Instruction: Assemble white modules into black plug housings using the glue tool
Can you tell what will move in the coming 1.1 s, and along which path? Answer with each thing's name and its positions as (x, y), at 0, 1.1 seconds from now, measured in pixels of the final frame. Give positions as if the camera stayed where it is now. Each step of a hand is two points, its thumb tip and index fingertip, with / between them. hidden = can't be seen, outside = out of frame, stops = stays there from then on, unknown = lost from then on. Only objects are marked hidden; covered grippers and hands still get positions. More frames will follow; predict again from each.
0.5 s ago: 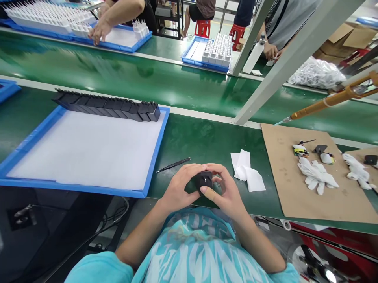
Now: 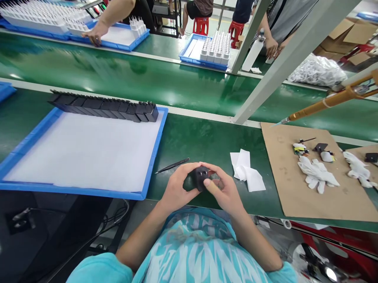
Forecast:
black plug housing: (200, 178) (188, 168)
left hand: (202, 185)/(201, 166) (180, 158)/(193, 164)

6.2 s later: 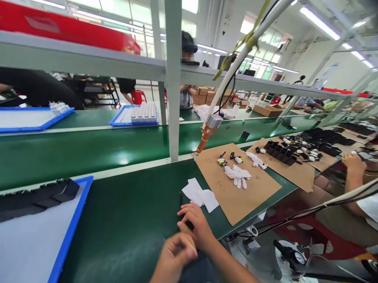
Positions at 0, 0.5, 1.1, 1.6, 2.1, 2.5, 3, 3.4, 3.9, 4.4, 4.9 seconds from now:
white tissue: (193, 190) (194, 192) (146, 236) (156, 200) (153, 203) (156, 200) (154, 202) (153, 203) (150, 207) (150, 209) (152, 195)
left hand: (188, 245)/(190, 252) (141, 219)/(157, 208) (143, 222)/(152, 230) (158, 189)/(162, 196) (161, 192)/(157, 198) (156, 188)/(161, 197) (155, 188)/(153, 196) (155, 188)/(151, 197) (153, 188)/(150, 197) (154, 188)/(150, 198) (151, 185)/(147, 190)
right hand: (179, 224)/(182, 227) (200, 201)/(201, 194) (143, 231)/(139, 225) (158, 196)/(155, 190) (156, 201)/(152, 193) (158, 195)/(157, 195) (157, 195)/(158, 198) (156, 195)/(159, 200) (154, 200)/(157, 203) (152, 202)/(155, 206) (167, 191)/(168, 183)

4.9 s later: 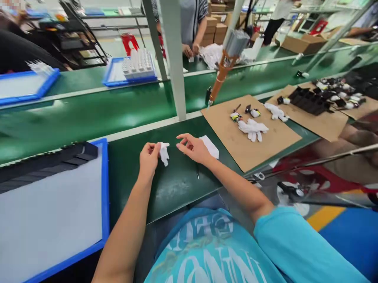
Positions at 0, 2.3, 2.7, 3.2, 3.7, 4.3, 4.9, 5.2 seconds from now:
black plug housing: hidden hidden (164, 98) (164, 98) (148, 103) (164, 180) stops
orange hanging glue tool: (223, 72) (223, 72) (223, 72) (223, 72) (223, 72) (219, 77) (212, 107) (209, 116)
white tissue: (164, 153) (162, 160) (156, 153) (194, 162) (198, 143) (195, 153) stops
left hand: (161, 144)/(159, 148) (159, 153)/(165, 151) (156, 152)/(159, 151) (198, 162)/(192, 159) (159, 108)/(151, 105) (169, 196)/(173, 172) (175, 178)/(177, 165) (171, 179)/(169, 169)
right hand: (178, 147)/(178, 140) (192, 225)/(187, 223) (221, 198)/(215, 200) (197, 165)/(191, 157) (208, 147)/(207, 137) (207, 99)/(213, 87) (201, 126)/(198, 116) (200, 133)/(194, 122)

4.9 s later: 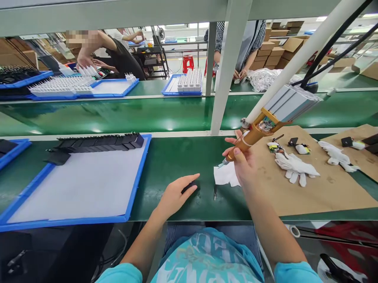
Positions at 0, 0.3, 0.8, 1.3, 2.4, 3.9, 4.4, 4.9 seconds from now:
orange hanging glue tool: (252, 137) (249, 147) (236, 150) (235, 151) (241, 155) (235, 158) (245, 153) (251, 152)
left hand: (194, 188)/(199, 176) (190, 187)/(191, 176) (195, 192)/(192, 178) (192, 184)/(192, 175) (196, 196)/(194, 185) (196, 192)/(194, 180) (190, 179)/(195, 173) (195, 185)/(196, 180)
right hand: (234, 148)/(233, 138) (233, 156)/(228, 143) (224, 163)/(218, 151) (224, 162)/(219, 151) (228, 169)/(220, 159) (239, 170)/(219, 154) (244, 163)/(230, 155) (248, 165)/(236, 153)

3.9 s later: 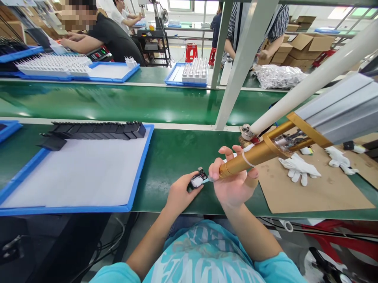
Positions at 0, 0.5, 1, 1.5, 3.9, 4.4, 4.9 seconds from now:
black plug housing: (198, 180) (193, 179) (195, 181) (199, 183) (70, 140) (53, 137) (64, 138)
orange hanging glue tool: (260, 153) (265, 149) (269, 149) (270, 150) hidden hidden (274, 143)
left hand: (201, 186)/(199, 174) (196, 173)/(200, 167) (200, 179)/(201, 174) (203, 183)/(204, 172) (82, 144)/(64, 129) (67, 143)/(35, 132) unknown
right hand: (257, 167)/(235, 149) (260, 160)/(245, 150) (264, 162)/(250, 148) (266, 160)/(250, 152) unknown

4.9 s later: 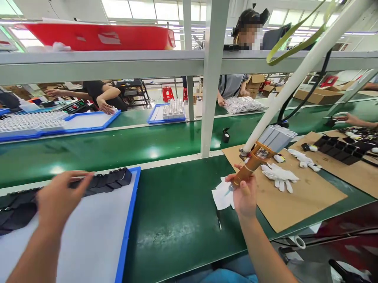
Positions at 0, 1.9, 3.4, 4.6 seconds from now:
black plug housing: (226, 136) (200, 136) (196, 218) (198, 218)
orange hanging glue tool: (251, 164) (251, 166) (249, 153) (252, 128)
right hand: (242, 180)/(242, 171) (241, 188)/(236, 174) (235, 173)/(241, 159) (216, 205)/(207, 205)

